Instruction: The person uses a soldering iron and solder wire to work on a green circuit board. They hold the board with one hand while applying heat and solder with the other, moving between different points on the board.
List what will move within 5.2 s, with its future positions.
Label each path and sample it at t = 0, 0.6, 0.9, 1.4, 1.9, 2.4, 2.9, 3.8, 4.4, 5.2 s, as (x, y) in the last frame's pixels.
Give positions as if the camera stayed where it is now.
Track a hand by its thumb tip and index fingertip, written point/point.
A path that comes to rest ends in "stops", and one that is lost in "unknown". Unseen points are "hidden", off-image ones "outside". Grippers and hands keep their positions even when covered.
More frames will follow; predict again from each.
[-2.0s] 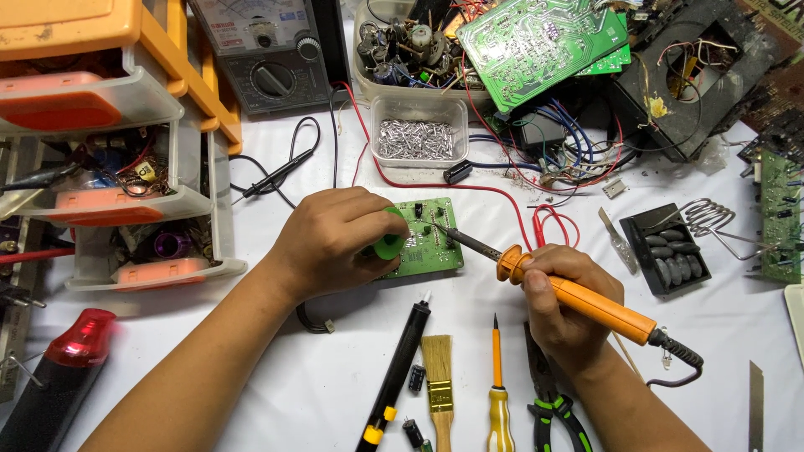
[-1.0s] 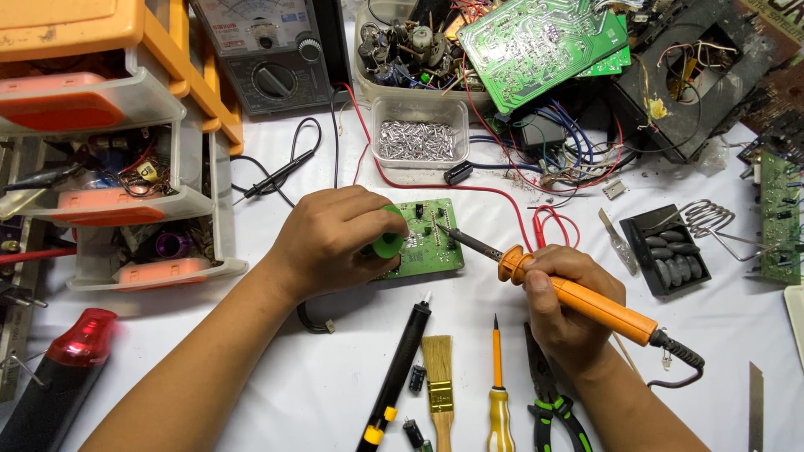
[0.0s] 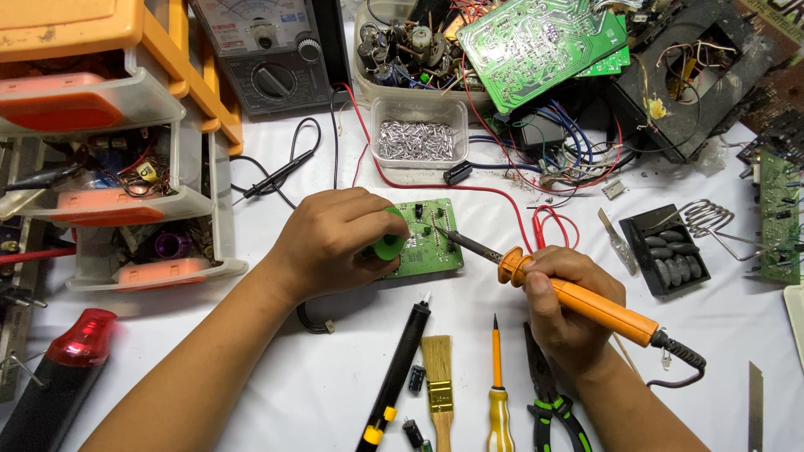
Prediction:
orange soldering iron: (549, 284) (550, 284) (549, 284) (550, 284) (549, 285) (550, 285) (547, 285) (585, 280) (605, 271) (620, 257)
green solder wire spool: (389, 235) (388, 235) (390, 236) (388, 234) (385, 231) (385, 227) (385, 228) (307, 268) (207, 377) (185, 384)
left hand: (395, 246)/(397, 234) (393, 245)/(397, 233) (397, 248)/(398, 236) (395, 243)/(396, 233) (396, 239)/(395, 229) (394, 239)/(394, 223) (394, 237)/(395, 225) (340, 274)/(327, 239) (225, 387)/(195, 331) (428, 268)/(425, 249)
right hand: (537, 272)/(532, 277) (537, 272)/(532, 277) (537, 271)/(533, 274) (539, 271)/(534, 276) (537, 273)/(534, 276) (540, 272)/(534, 277) (535, 274)/(530, 279) (579, 267)/(566, 266) (601, 255)/(583, 254) (622, 242)/(598, 241)

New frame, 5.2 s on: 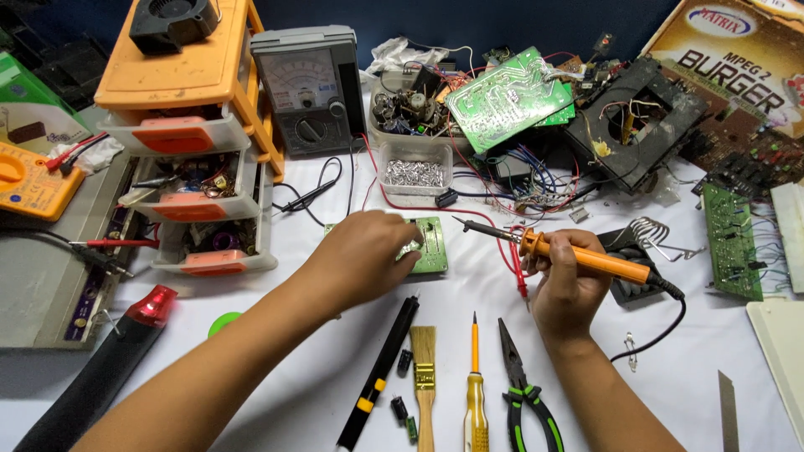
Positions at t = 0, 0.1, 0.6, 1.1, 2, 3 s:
orange soldering iron: (563, 251) (565, 250) (551, 253) (545, 256) (552, 253) (537, 263)
left hand: (412, 258)/(410, 244) (413, 247)/(413, 234) (412, 237)/(407, 237) (408, 224)/(405, 228) (397, 228)/(407, 223) (410, 238)/(412, 236)
right hand: (561, 238)/(547, 241) (564, 235)/(548, 239) (548, 240)/(537, 244) (545, 245)/(536, 250) (556, 243)/(546, 249) (539, 252)/(531, 256)

